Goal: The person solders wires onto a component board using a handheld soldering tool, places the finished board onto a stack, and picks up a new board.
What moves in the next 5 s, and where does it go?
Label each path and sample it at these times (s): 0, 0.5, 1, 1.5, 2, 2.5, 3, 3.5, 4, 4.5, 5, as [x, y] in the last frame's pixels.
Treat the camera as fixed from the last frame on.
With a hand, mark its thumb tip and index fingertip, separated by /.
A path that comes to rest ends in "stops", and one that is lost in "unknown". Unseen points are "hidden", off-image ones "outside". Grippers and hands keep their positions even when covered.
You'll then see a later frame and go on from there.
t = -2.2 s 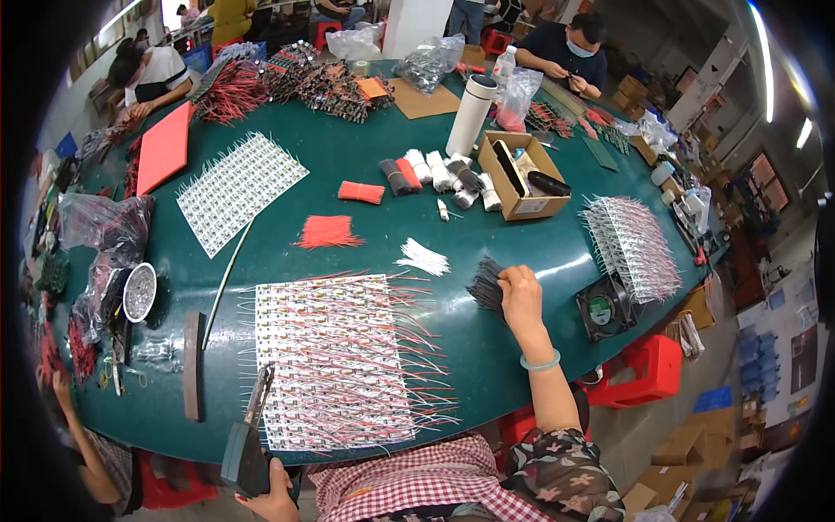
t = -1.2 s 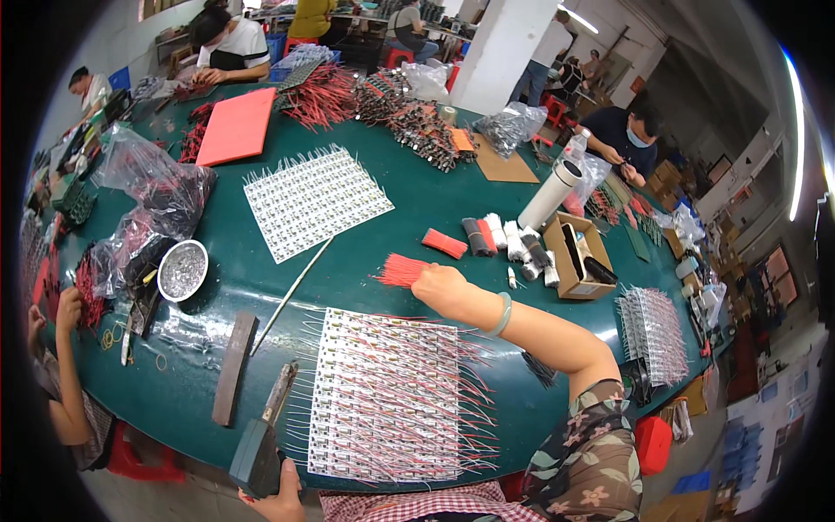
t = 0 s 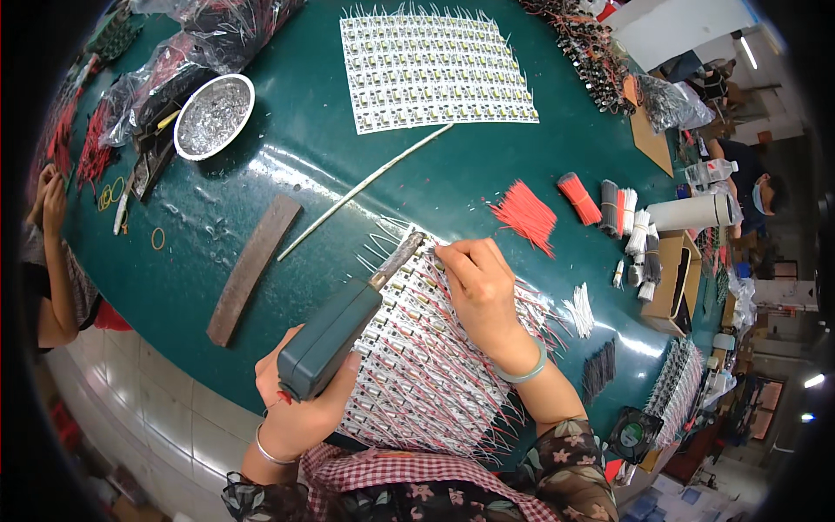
dark green soldering gun: [342, 324] [362, 314] [369, 314] [345, 328] [339, 341] [356, 335] [344, 343] [333, 354] [344, 356] [337, 361] [350, 354]
left hand: [350, 357]/[339, 332] [362, 344]/[352, 334] [366, 344]/[357, 329] [357, 357]/[345, 332] [350, 371]/[340, 346] [356, 364]/[344, 355] [352, 368]/[339, 351] [344, 378]/[332, 356] [349, 380]/[336, 366] stops
right hand: [451, 266]/[442, 251] [449, 277]/[441, 251] [449, 277]/[441, 250] [451, 278]/[442, 250] [441, 293]/[434, 266] [440, 293]/[431, 266] [440, 290]/[432, 265] [447, 302]/[437, 275] [435, 308]/[424, 281] [435, 307]/[425, 280] unknown

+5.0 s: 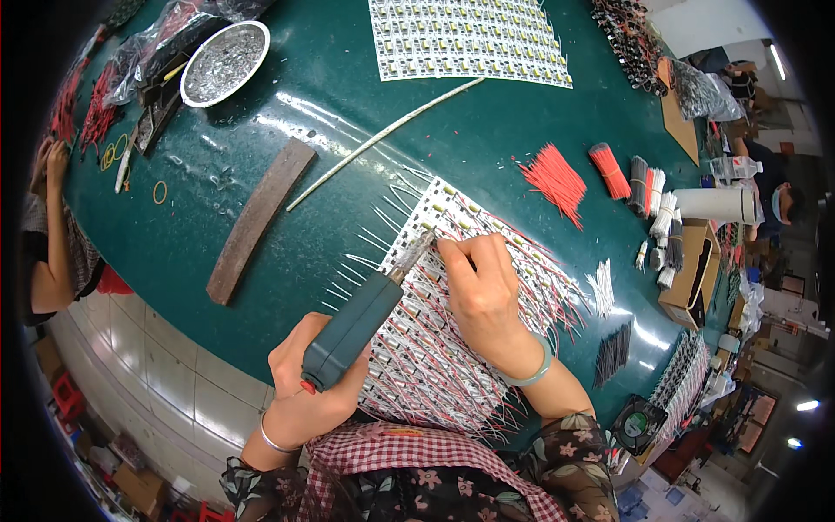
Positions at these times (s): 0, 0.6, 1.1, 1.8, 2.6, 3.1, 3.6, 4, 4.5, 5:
dark green soldering gun: [361, 317] [344, 330] [341, 336] [351, 338] [332, 350] [334, 355] [340, 355] [332, 358] [336, 358] [326, 363]
left hand: [362, 346]/[348, 336] [352, 359]/[340, 336] [346, 363]/[334, 344] [351, 365]/[336, 354] [341, 373]/[327, 353] [342, 377]/[328, 366] [344, 379]/[329, 370] [340, 379]/[326, 370] [344, 380]/[330, 371] [338, 387]/[326, 371]

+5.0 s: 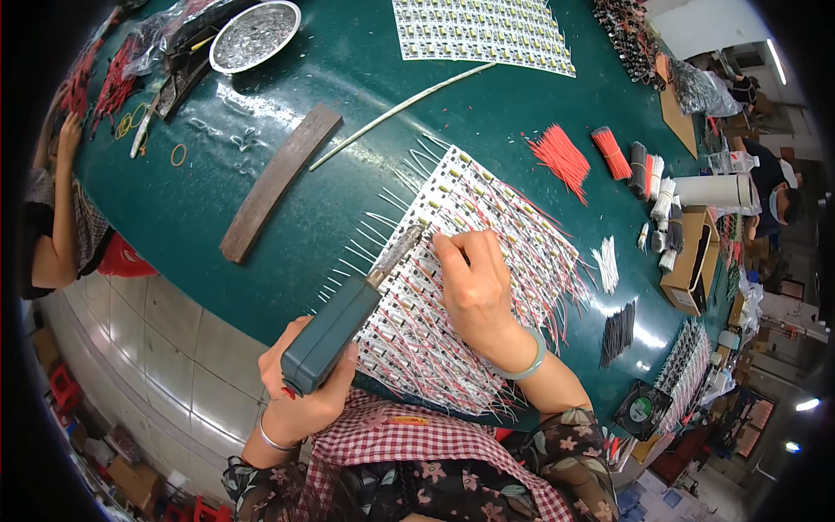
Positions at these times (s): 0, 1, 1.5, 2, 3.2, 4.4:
dark green soldering gun: [339, 322] [345, 330] [336, 333] [326, 345] [322, 352] [325, 359]
left hand: [350, 349]/[338, 330] [350, 353]/[336, 343] [345, 356]/[332, 344] [336, 365]/[323, 351] [332, 376]/[321, 358] [329, 382]/[318, 374]
right hand: [451, 265]/[443, 235] [441, 279]/[430, 252] [442, 277]/[431, 251] [434, 285]/[427, 268] [432, 288]/[422, 268] [421, 299]/[410, 284]

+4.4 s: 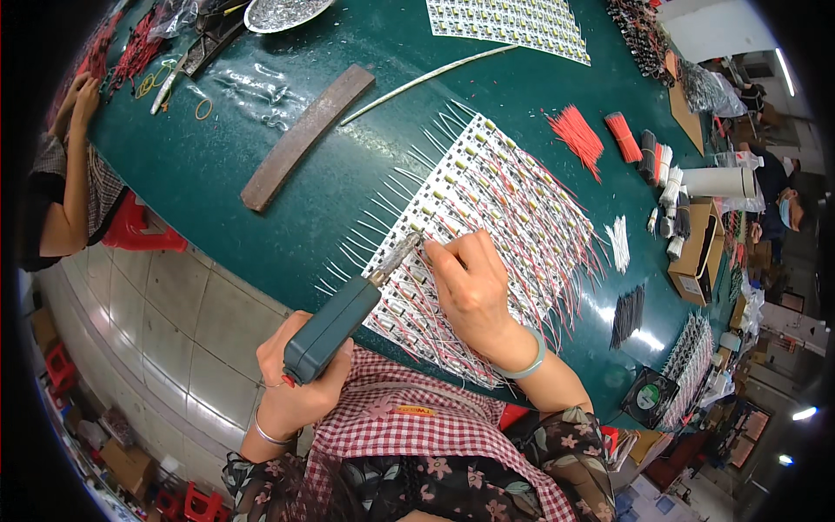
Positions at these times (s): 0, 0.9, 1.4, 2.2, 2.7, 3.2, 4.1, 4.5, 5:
dark green soldering gun: [341, 318] [326, 333] [329, 332] [311, 345] [322, 347] [307, 353] [272, 324] [294, 336] [288, 345]
left hand: [343, 343]/[332, 334] [336, 358]/[324, 342] [337, 355]/[325, 345] [322, 365]/[311, 349] [327, 369]/[317, 359] [320, 375]/[310, 358] [302, 348]/[288, 321] [320, 364]/[305, 339] [319, 374]/[303, 350]
right hand: [441, 262]/[433, 245] [431, 280]/[424, 262] [431, 279]/[424, 261] [427, 288]/[421, 275] [419, 286]/[416, 276] [419, 284]/[412, 275] [620, 312]/[625, 307] stops

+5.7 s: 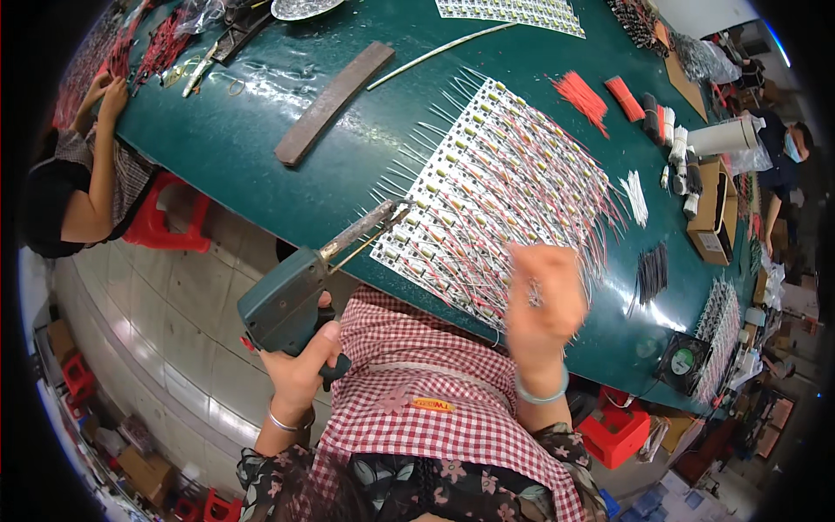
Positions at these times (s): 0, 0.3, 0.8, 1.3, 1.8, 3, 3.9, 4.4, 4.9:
dark green soldering gun: [292, 288] [312, 316] [339, 311] [329, 322] [317, 321] [337, 333] [286, 309] [275, 297] [255, 277]
left hand: [331, 324]/[313, 288] [339, 343]/[327, 324] [350, 335]/[342, 323] [347, 342]/[338, 329] [337, 344]/[325, 323] [344, 350]/[337, 343] [310, 328]/[298, 304] [302, 323]/[294, 299] [278, 314]/[281, 286]
right hand: [518, 262]/[516, 249] [440, 259]/[437, 242] [439, 257]/[436, 241] [438, 256]/[436, 241] [476, 281]/[473, 264] [422, 259]/[421, 253] [631, 285]/[634, 288] [633, 274]/[636, 276] [639, 268]/[646, 268]

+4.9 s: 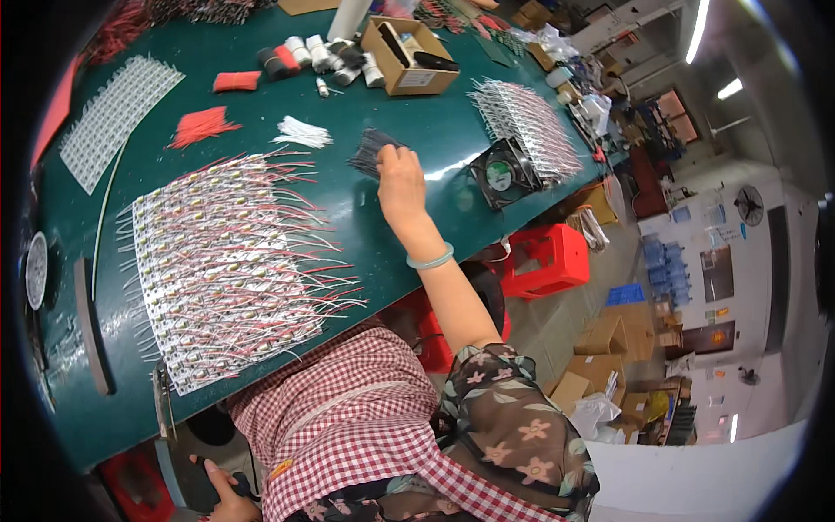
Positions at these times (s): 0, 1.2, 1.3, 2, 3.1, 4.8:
dark green soldering gun: [180, 467] [225, 467] [224, 466] [231, 465] [199, 486] hidden
white circuit board panel with wires: [219, 271] [219, 271] [219, 271] [219, 271] [235, 283] [537, 126]
left hand: [217, 474]/[194, 456] [248, 471]/[234, 470] [247, 470]/[234, 470] [251, 470]/[239, 469] [222, 478]/[201, 474] unknown
right hand: [383, 165]/[385, 160] [217, 368]/[215, 367] [217, 368]/[216, 367] [220, 367]/[217, 367] [297, 403]/[265, 386] [563, 154]/[563, 148]

